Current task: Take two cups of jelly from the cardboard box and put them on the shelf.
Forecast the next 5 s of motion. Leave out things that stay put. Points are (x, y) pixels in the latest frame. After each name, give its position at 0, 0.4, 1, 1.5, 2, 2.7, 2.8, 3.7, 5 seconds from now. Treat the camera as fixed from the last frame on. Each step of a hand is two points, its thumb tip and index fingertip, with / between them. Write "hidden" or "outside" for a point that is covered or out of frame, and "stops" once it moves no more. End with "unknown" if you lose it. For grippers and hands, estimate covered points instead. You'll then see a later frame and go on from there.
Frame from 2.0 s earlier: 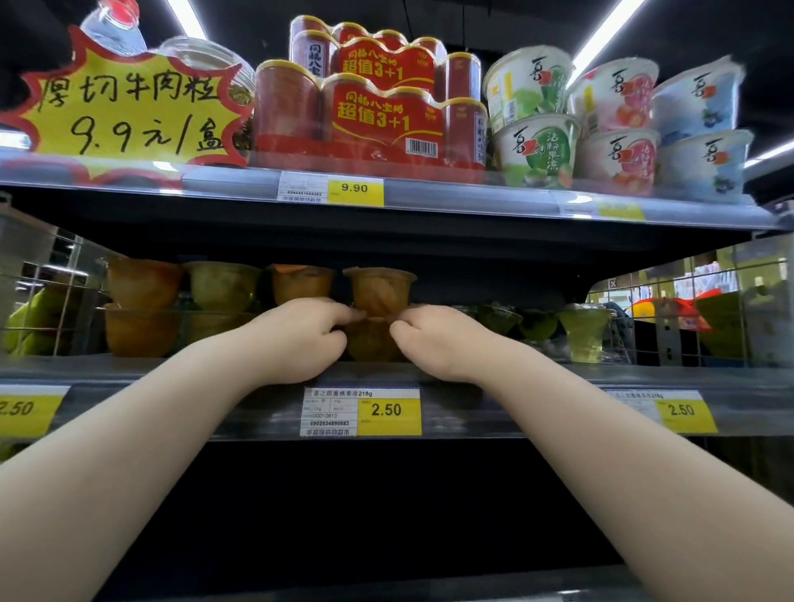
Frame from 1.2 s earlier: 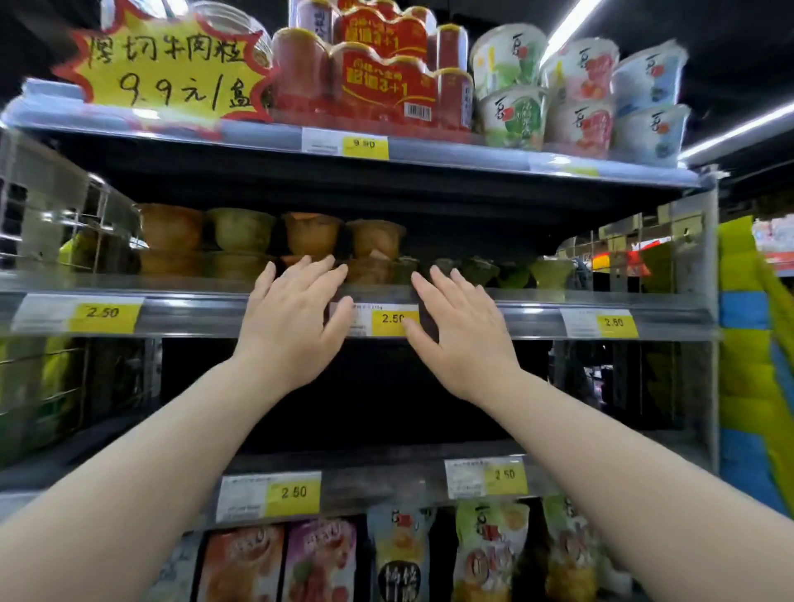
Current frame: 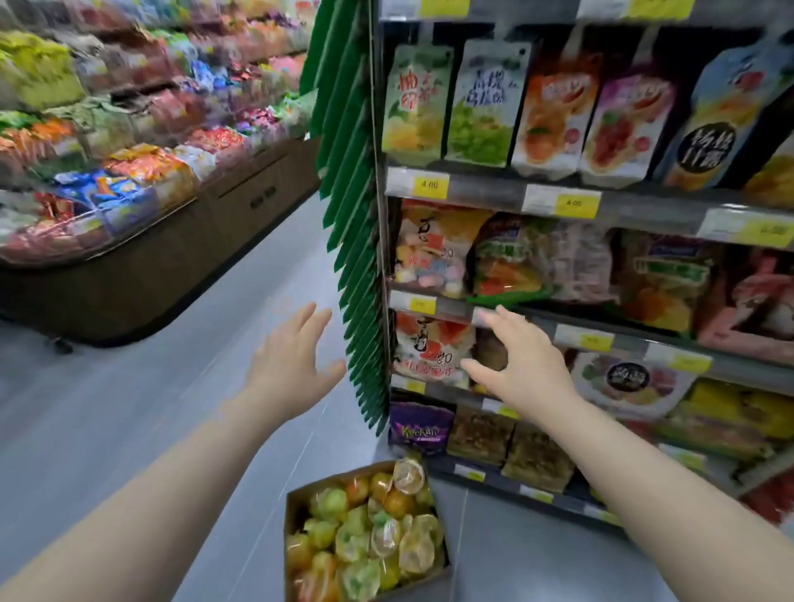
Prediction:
orange jelly cup: (356, 489) (356, 489) (356, 489) (359, 484) (360, 490) (356, 471) (359, 454) outside outside
orange jelly cup: (408, 477) (408, 477) (408, 477) (405, 478) (404, 478) (409, 469) (411, 465) outside outside
left hand: (344, 355)/(326, 303) (317, 451)/(315, 419) (349, 510)/(340, 483) (367, 485)/(338, 473) (360, 483)/(336, 478) (353, 468)/(363, 455) (354, 436)/(366, 441) outside/(682, 12) outside
right hand: (458, 355)/(475, 304) (388, 450)/(406, 424) (391, 502)/(404, 479) (398, 500)/(406, 480) (401, 494)/(411, 464) (391, 481)/(416, 466) (395, 473)/(415, 461) outside outside

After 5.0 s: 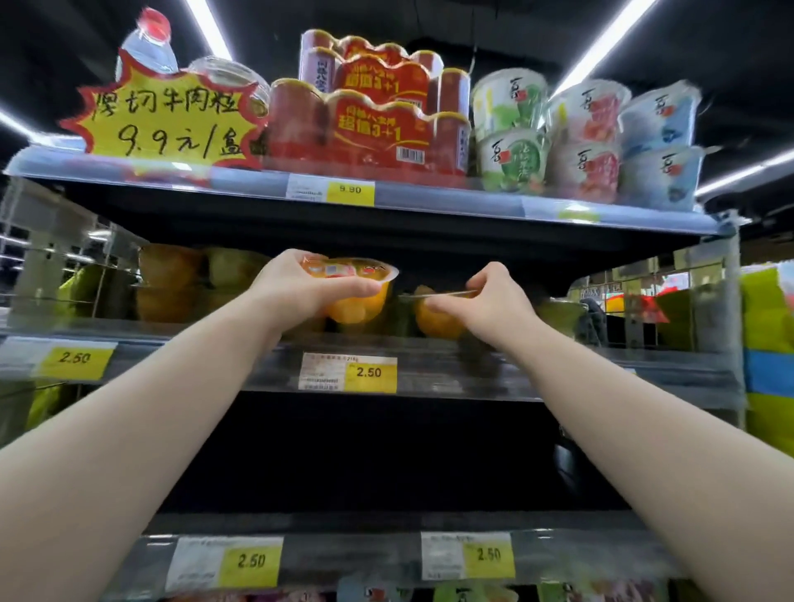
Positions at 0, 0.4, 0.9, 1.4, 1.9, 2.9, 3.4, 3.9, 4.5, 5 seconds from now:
orange jelly cup: (355, 292) (360, 295) (414, 275) (428, 274) (425, 276) (435, 286) stops
orange jelly cup: (440, 313) (420, 319) (425, 320) (425, 320) (423, 318) (432, 323) (433, 316) stops
left hand: (386, 280)/(343, 266) (386, 281)/(344, 263) (433, 259)/(415, 260) (372, 294)/(402, 288) (372, 290)/(406, 287) (407, 320)/(424, 308) (363, 415)/(370, 359) outside unknown
right hand: (425, 295)/(467, 280) (406, 298)/(449, 285) (411, 292)/(422, 269) (423, 274)/(454, 273) (444, 288)/(450, 275) (450, 314)/(442, 312) (455, 432)/(465, 373) outside unknown

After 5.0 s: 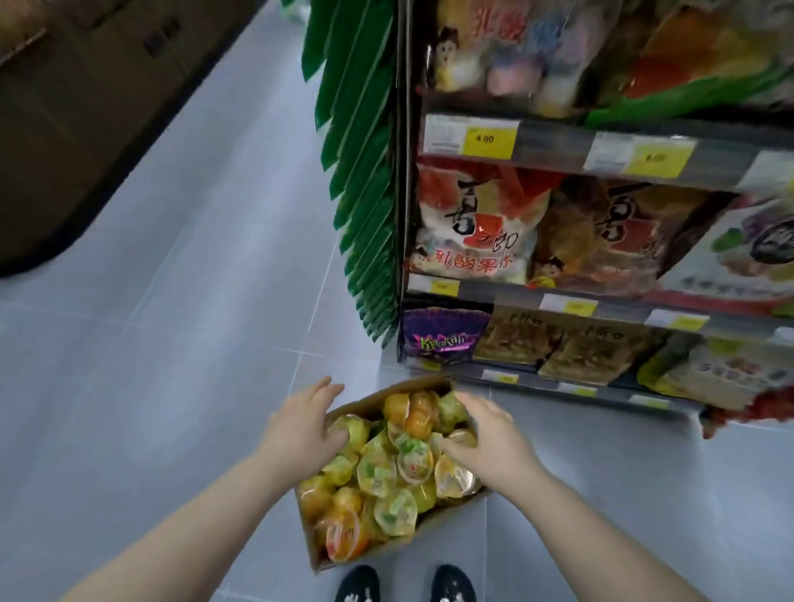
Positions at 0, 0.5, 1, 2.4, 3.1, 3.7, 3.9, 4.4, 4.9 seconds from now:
orange jelly cup: (397, 407) (397, 407) (401, 412) (393, 361) hidden hidden hidden hidden hidden
orange jelly cup: (419, 423) (419, 423) (419, 423) (464, 377) hidden hidden hidden hidden hidden
left hand: (348, 424)/(342, 377) (390, 436)/(389, 402) (401, 423)/(400, 387) (419, 358)/(356, 332) unknown
right hand: (436, 436)/(451, 387) (422, 439)/(430, 410) (431, 436)/(435, 410) (447, 396)/(467, 366) unknown

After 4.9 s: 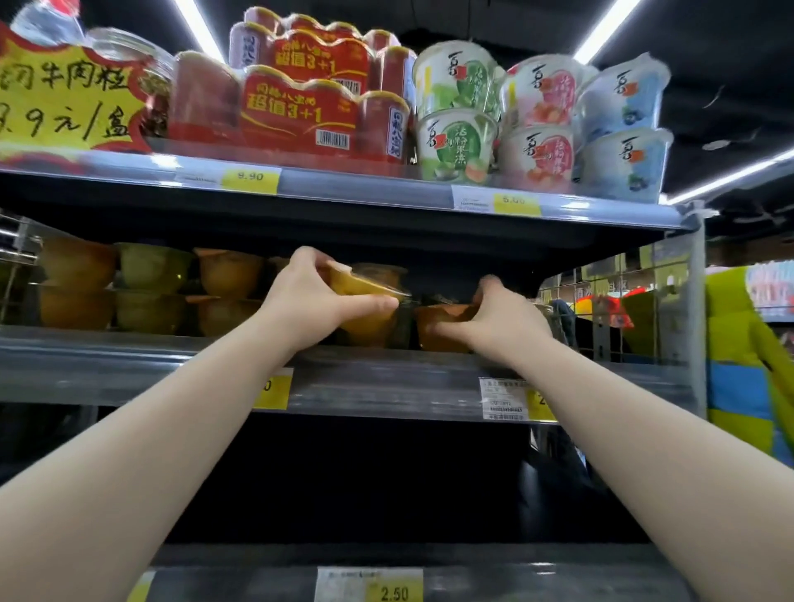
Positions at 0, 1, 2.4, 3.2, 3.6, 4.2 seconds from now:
orange jelly cup: (366, 299) (456, 274) (450, 290) (438, 296) (438, 296) hidden
left hand: (394, 292)/(337, 254) (467, 265)/(444, 253) (410, 324)/(440, 307) (399, 332)/(405, 316) (245, 516)/(257, 407) unknown
right hand: (427, 320)/(475, 295) (450, 287)/(462, 272) (459, 312)/(469, 348) (474, 346)/(471, 342) (384, 544)/(417, 439) unknown

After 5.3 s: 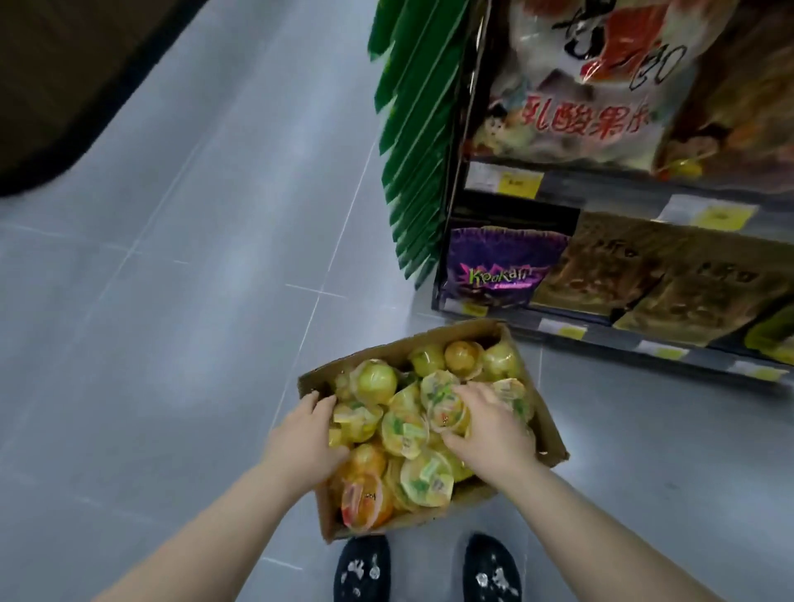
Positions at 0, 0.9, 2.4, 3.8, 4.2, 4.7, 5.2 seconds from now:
orange jelly cup with red-printed lid: (366, 501) (361, 521) hidden hidden hidden hidden hidden
left hand: (348, 443)/(333, 390) (348, 422)/(312, 395) unknown
right hand: (439, 426)/(448, 378) (384, 503)/(352, 471) unknown

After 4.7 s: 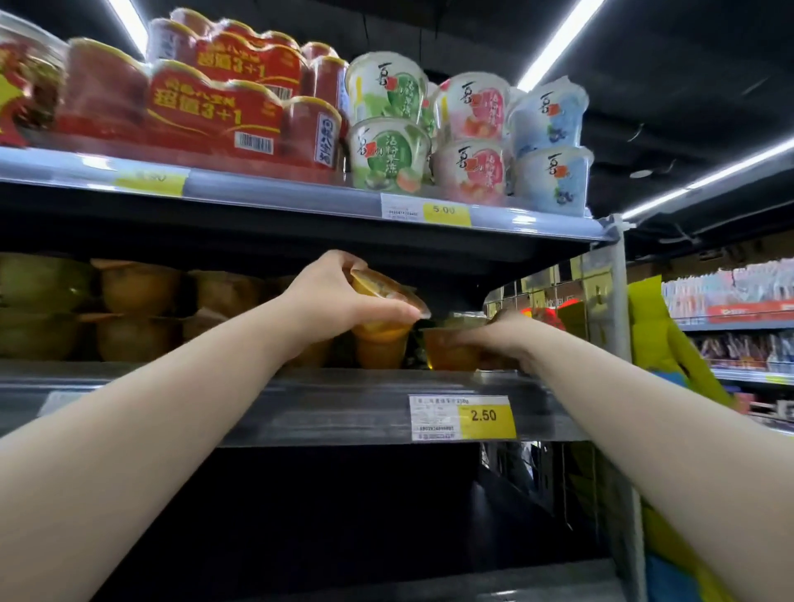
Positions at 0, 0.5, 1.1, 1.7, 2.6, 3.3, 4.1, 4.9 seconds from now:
orange jelly cup: (386, 305) (441, 303) (457, 304) (465, 308) (471, 312) (453, 353) hidden hidden
orange jelly cup with red-printed lid: (454, 346) (455, 348) (455, 348) (456, 350) (462, 352) (455, 403) hidden hidden
left hand: (419, 307)/(369, 260) (456, 281)/(447, 289) (399, 324)/(415, 314) (426, 350)/(443, 323) (433, 339)/(446, 328) outside/(32, 539) unknown
right hand: (436, 338)/(476, 332) (437, 314)/(439, 303) (452, 299)/(479, 302) (475, 322)/(462, 309) (469, 335)/(473, 365) outside/(286, 516) unknown

